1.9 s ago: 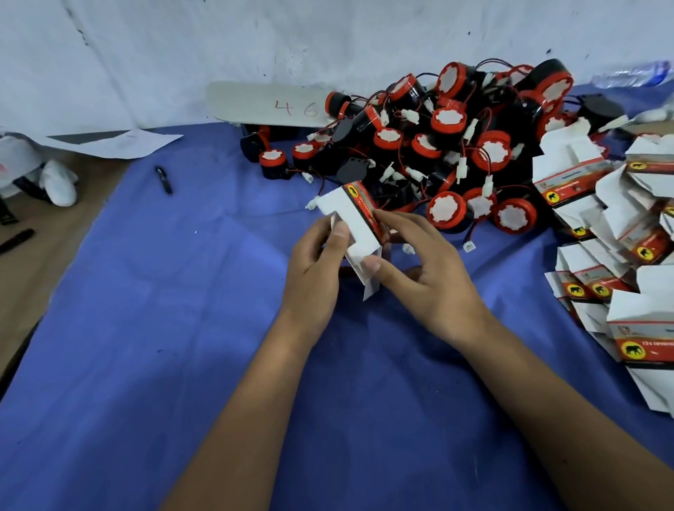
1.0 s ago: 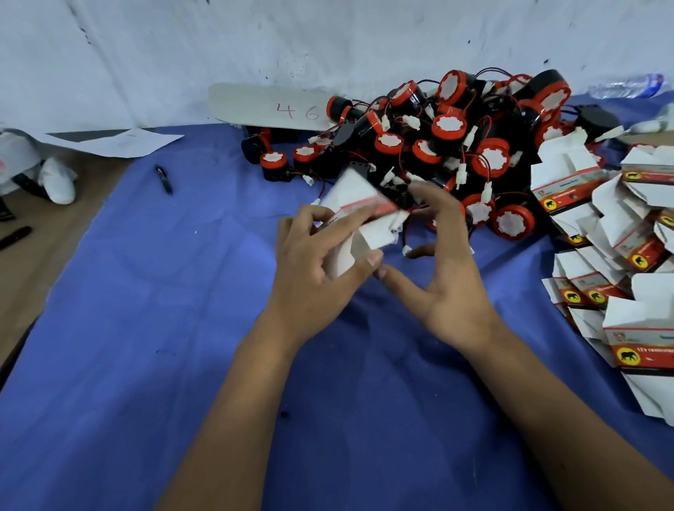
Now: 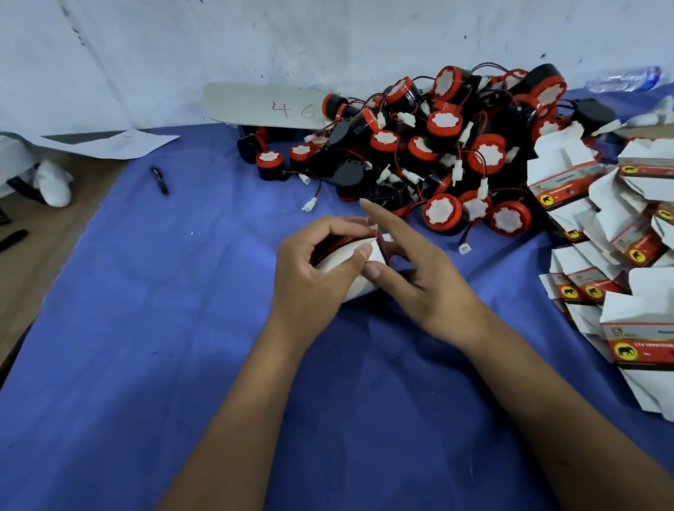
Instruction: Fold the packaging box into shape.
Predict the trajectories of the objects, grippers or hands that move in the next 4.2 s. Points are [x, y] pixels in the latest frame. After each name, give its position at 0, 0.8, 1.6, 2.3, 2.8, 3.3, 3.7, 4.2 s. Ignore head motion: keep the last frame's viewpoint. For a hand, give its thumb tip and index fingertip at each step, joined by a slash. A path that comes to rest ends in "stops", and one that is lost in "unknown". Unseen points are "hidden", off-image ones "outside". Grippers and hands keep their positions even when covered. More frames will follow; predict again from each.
red and white packaging box: [353, 261] [376, 245] [373, 252] [370, 251] [363, 245] [390, 233] [385, 235] [380, 232]
left hand: [360, 247]/[367, 234] [356, 236]/[355, 210] [358, 238]/[361, 205] [346, 263]/[363, 212] [357, 240]/[355, 209] [379, 254]/[400, 245] [374, 278]/[383, 253] [384, 268]/[388, 240]
right hand: [364, 261]/[366, 206] [397, 237]/[398, 227] [394, 237]/[392, 232] [361, 269]/[379, 220] [399, 255]/[389, 233] [424, 227]/[430, 230] [409, 227]/[412, 196] [403, 240]/[385, 216]

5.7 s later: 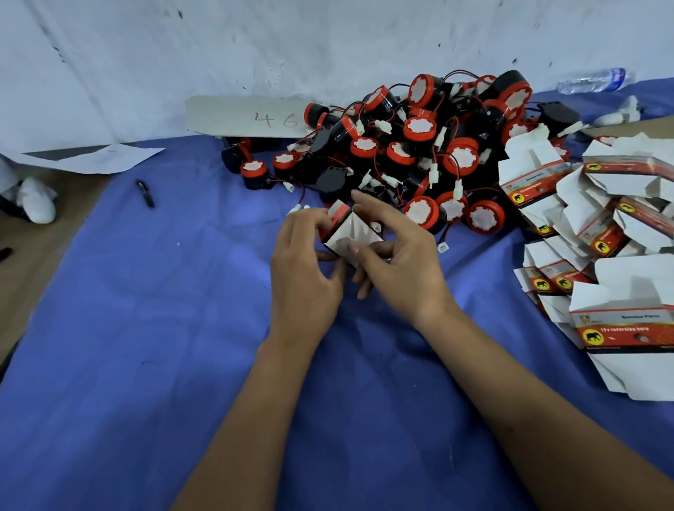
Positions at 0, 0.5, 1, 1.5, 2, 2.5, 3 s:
red and white packaging box: [350, 232] [341, 232] [352, 233] [358, 231] [356, 244] [355, 247] [346, 248]
left hand: [342, 257]/[334, 223] [327, 249]/[320, 221] [338, 255]/[328, 212] [347, 253]/[337, 211] [329, 252]/[333, 215] [315, 223]/[341, 225] [338, 233]/[329, 255]
right hand: [355, 244]/[352, 197] [345, 253]/[345, 215] [359, 242]/[360, 207] [367, 231]/[366, 204] [353, 262]/[375, 236] [345, 281]/[346, 246] [347, 279]/[345, 280]

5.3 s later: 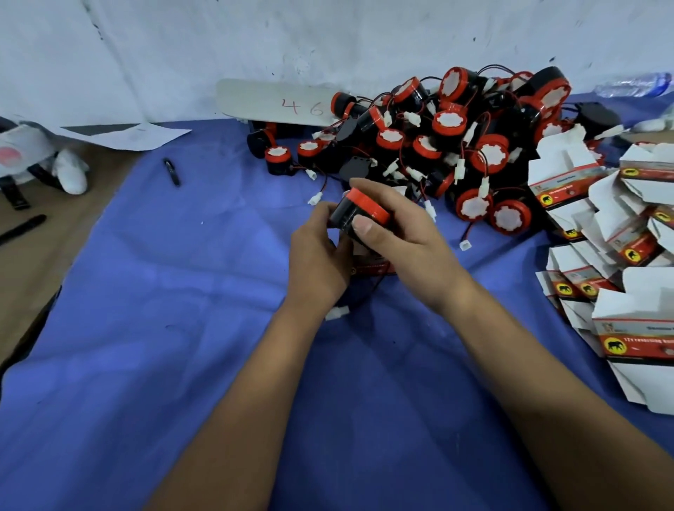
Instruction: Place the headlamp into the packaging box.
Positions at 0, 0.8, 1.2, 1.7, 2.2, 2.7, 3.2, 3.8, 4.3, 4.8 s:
red and white packaging box: [369, 256] [364, 240] [373, 240] [375, 241] [370, 249] [366, 250] [378, 252] [387, 252] [380, 251] [380, 244]
red and black wired headlamp: [360, 211] [361, 224] [360, 233] [366, 234] [368, 236] [368, 238] [381, 240] [384, 239] hidden hidden
left hand: [345, 230]/[350, 217] [350, 210]/[351, 205] [361, 222]/[347, 212] [366, 225]/[350, 218] [351, 229]/[370, 231] [351, 220]/[370, 233] [365, 227]/[374, 228] [368, 229]/[365, 234] [366, 233]/[372, 227] [369, 229]/[352, 213]
right hand: [354, 221]/[352, 190] [373, 244]/[369, 230] [403, 215]/[418, 203] [408, 216]/[399, 204] [357, 226]/[375, 228] [362, 232]/[381, 238] [380, 234]/[395, 243] [411, 211]/[399, 210] [381, 217]/[373, 219] [382, 231]/[377, 228]

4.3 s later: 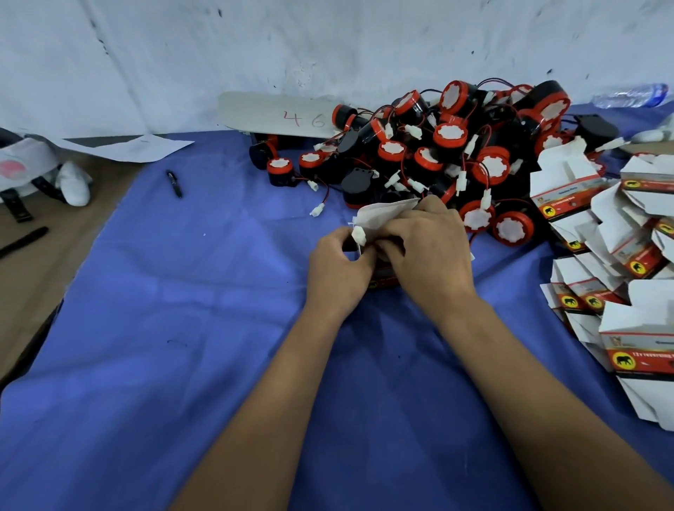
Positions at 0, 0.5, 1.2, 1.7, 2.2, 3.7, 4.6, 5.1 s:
left hand: [369, 245]/[375, 239] [372, 241]/[355, 225] [346, 242]/[359, 239] [342, 246]/[352, 254] [345, 247]/[350, 245] [355, 238]/[376, 234] [371, 252]/[372, 242] [373, 247]/[376, 248]
right hand: [384, 230]/[376, 232] [385, 244]/[380, 240] [378, 239]/[382, 245] [374, 243]/[399, 256] [378, 248]/[395, 252] [389, 261]/[369, 257] [390, 247]/[429, 218] [398, 251]/[399, 240]

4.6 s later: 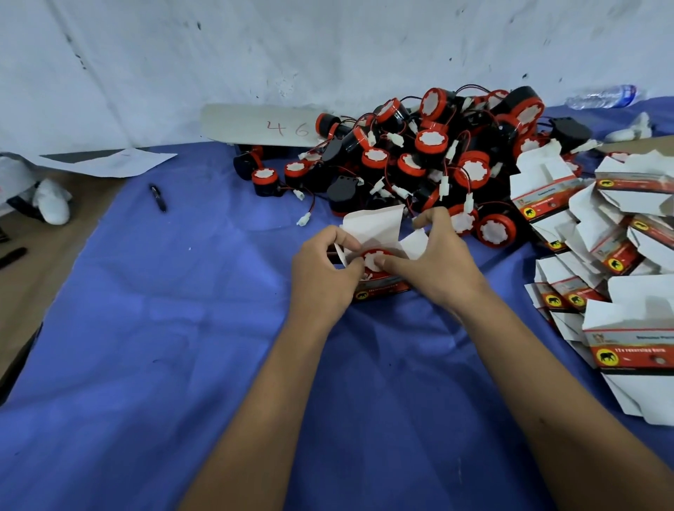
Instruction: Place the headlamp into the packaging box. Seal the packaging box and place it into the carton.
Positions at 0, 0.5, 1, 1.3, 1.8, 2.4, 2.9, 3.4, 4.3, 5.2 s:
left hand: [358, 260]/[358, 251] [360, 255]/[363, 256] [356, 263]/[358, 258] [356, 264]/[363, 253] [346, 261]/[366, 250] [353, 261]/[360, 255] [348, 260]/[359, 249] [368, 258]/[367, 250] [351, 258]/[348, 227] [342, 272]/[356, 254]
right hand: [376, 254]/[414, 225] [385, 258]/[385, 247] [368, 262]/[391, 225] [373, 275]/[377, 258] [367, 268]/[359, 262] [371, 261]/[365, 259] [366, 266]/[340, 253] [396, 246]/[406, 246] [392, 249]/[383, 250] [385, 264]/[365, 255]

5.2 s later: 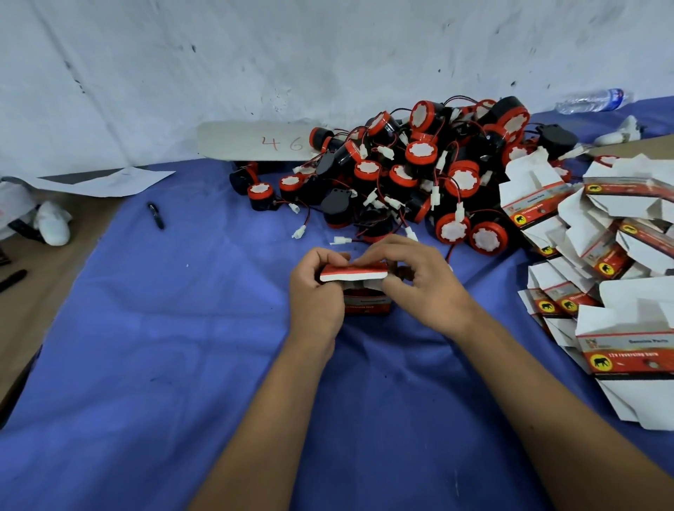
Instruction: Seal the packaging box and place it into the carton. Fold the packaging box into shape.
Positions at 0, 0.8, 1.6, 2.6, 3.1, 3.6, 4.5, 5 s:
left hand: [336, 285]/[349, 266] [346, 290]/[344, 276] [353, 292]/[348, 286] unknown
right hand: [377, 275]/[358, 267] [367, 282]/[358, 270] [380, 290]/[369, 283] unknown

